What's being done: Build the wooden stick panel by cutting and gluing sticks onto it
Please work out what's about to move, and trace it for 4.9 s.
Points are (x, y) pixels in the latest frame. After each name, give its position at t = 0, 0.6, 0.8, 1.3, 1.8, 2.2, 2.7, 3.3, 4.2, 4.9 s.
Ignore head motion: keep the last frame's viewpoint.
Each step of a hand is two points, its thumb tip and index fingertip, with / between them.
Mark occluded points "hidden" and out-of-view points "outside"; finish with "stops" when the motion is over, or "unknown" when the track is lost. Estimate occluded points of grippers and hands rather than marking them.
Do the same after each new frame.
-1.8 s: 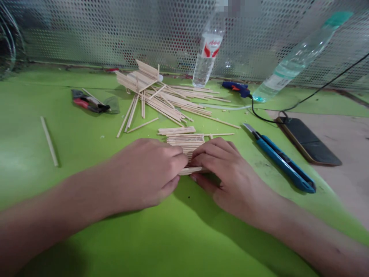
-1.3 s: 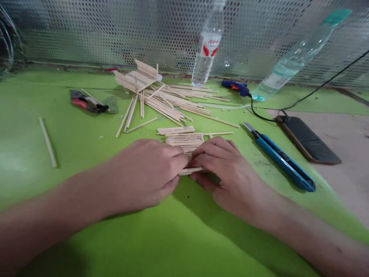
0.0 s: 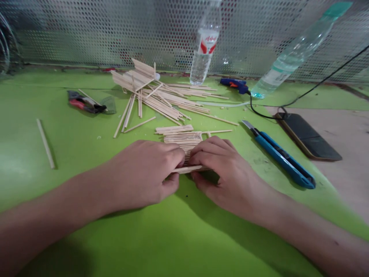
left hand: (172, 169)/(171, 173) (173, 169)/(172, 171) (174, 169)/(175, 169) (176, 169)/(176, 171) (177, 168)/(179, 167) (177, 168)/(179, 169) (178, 171)/(181, 168) (182, 169)/(185, 164) (180, 168)/(183, 165) (179, 168)/(181, 167)
right hand: (197, 171)/(189, 172) (196, 168)/(190, 171) (195, 168)/(191, 171) (194, 168)/(189, 169) (199, 167)/(190, 169) (200, 165)/(189, 171) (200, 168)/(188, 167) (195, 160)/(189, 167) stops

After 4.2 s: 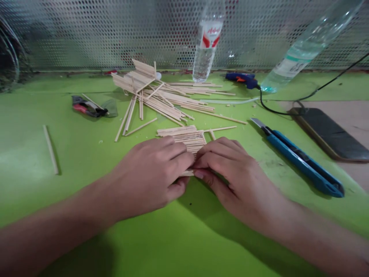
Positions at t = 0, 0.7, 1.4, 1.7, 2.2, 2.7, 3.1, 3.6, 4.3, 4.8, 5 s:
left hand: (183, 173)/(186, 169) (183, 172)/(185, 172) (184, 173)/(185, 173) (184, 172)/(184, 173) (185, 173)/(184, 172) (185, 173)/(183, 171) (185, 172)/(181, 172) (185, 172)/(180, 174) stops
right hand: (201, 166)/(196, 174) (199, 166)/(199, 175) (206, 166)/(197, 175) (205, 167)/(198, 175) (199, 168)/(199, 174) (201, 167)/(198, 174) (213, 160)/(206, 165) (224, 164)/(217, 174) stops

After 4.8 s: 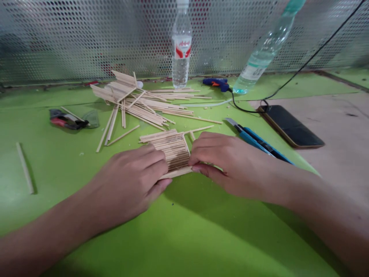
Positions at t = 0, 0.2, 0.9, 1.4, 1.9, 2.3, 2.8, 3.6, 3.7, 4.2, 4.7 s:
right hand: (198, 163)/(196, 173) (198, 163)/(196, 173) (196, 172)/(191, 171) (197, 172)/(189, 172) (197, 168)/(192, 169) (195, 163)/(190, 166) (197, 164)/(192, 168) (197, 170)/(191, 175) (197, 170)/(191, 174) (194, 171)/(185, 171) (194, 169)/(188, 173)

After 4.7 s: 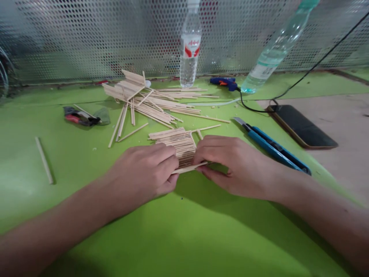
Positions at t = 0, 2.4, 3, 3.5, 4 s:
left hand: (172, 168)/(170, 171) (172, 173)/(172, 175) (174, 174)/(175, 175) (172, 173)/(173, 174) (176, 177)/(176, 175)

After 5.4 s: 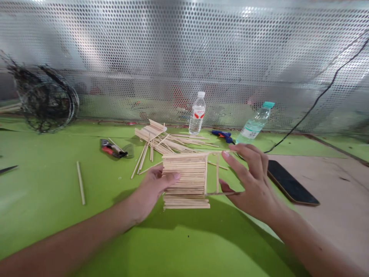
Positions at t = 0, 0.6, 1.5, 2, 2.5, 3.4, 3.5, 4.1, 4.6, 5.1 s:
wooden stick panel with side rails: (187, 177) (174, 167) (195, 187) (198, 195) (193, 185) (203, 197) (201, 196) (200, 200) (194, 194) (201, 197)
left hand: (178, 172)/(173, 170) (173, 167)/(173, 167) (195, 196)/(200, 178) (190, 208)/(196, 181) (198, 196)/(200, 187) (188, 200)/(193, 206) (190, 199)/(194, 204) unknown
right hand: (223, 176)/(224, 153) (218, 172)/(225, 149) (203, 189)/(194, 179) (205, 186)/(197, 183) (204, 201)/(195, 176) (204, 198)/(203, 186) (204, 199)/(204, 187) (205, 198)/(208, 190) (204, 195)/(199, 181) (207, 190)/(203, 181)

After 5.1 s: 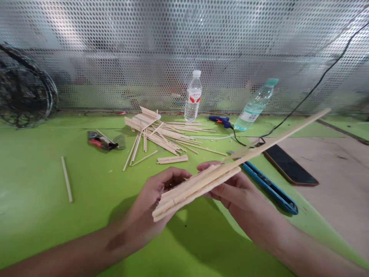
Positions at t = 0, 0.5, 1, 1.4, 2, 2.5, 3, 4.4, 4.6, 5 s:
wooden stick panel with side rails: (199, 186) (188, 165) (204, 198) (199, 206) (194, 212) (194, 215) (196, 213) (197, 208) (195, 207) (198, 210)
left hand: (190, 195)/(193, 184) (187, 186)/(182, 188) (200, 209)/(190, 208) (186, 201)/(165, 219) (179, 185)/(184, 187) (182, 186)/(185, 189) (183, 190)/(185, 193) (198, 182)/(200, 185) (198, 182)/(200, 185) (204, 184)/(207, 185)
right hand: (204, 179)/(201, 169) (242, 145)/(233, 139) (235, 144)/(231, 142) (209, 177)/(203, 179) (208, 185)/(206, 187) (204, 188)/(203, 187) (202, 187)/(200, 184) (208, 182)/(207, 185) (207, 181)/(206, 184) (205, 172)/(202, 176)

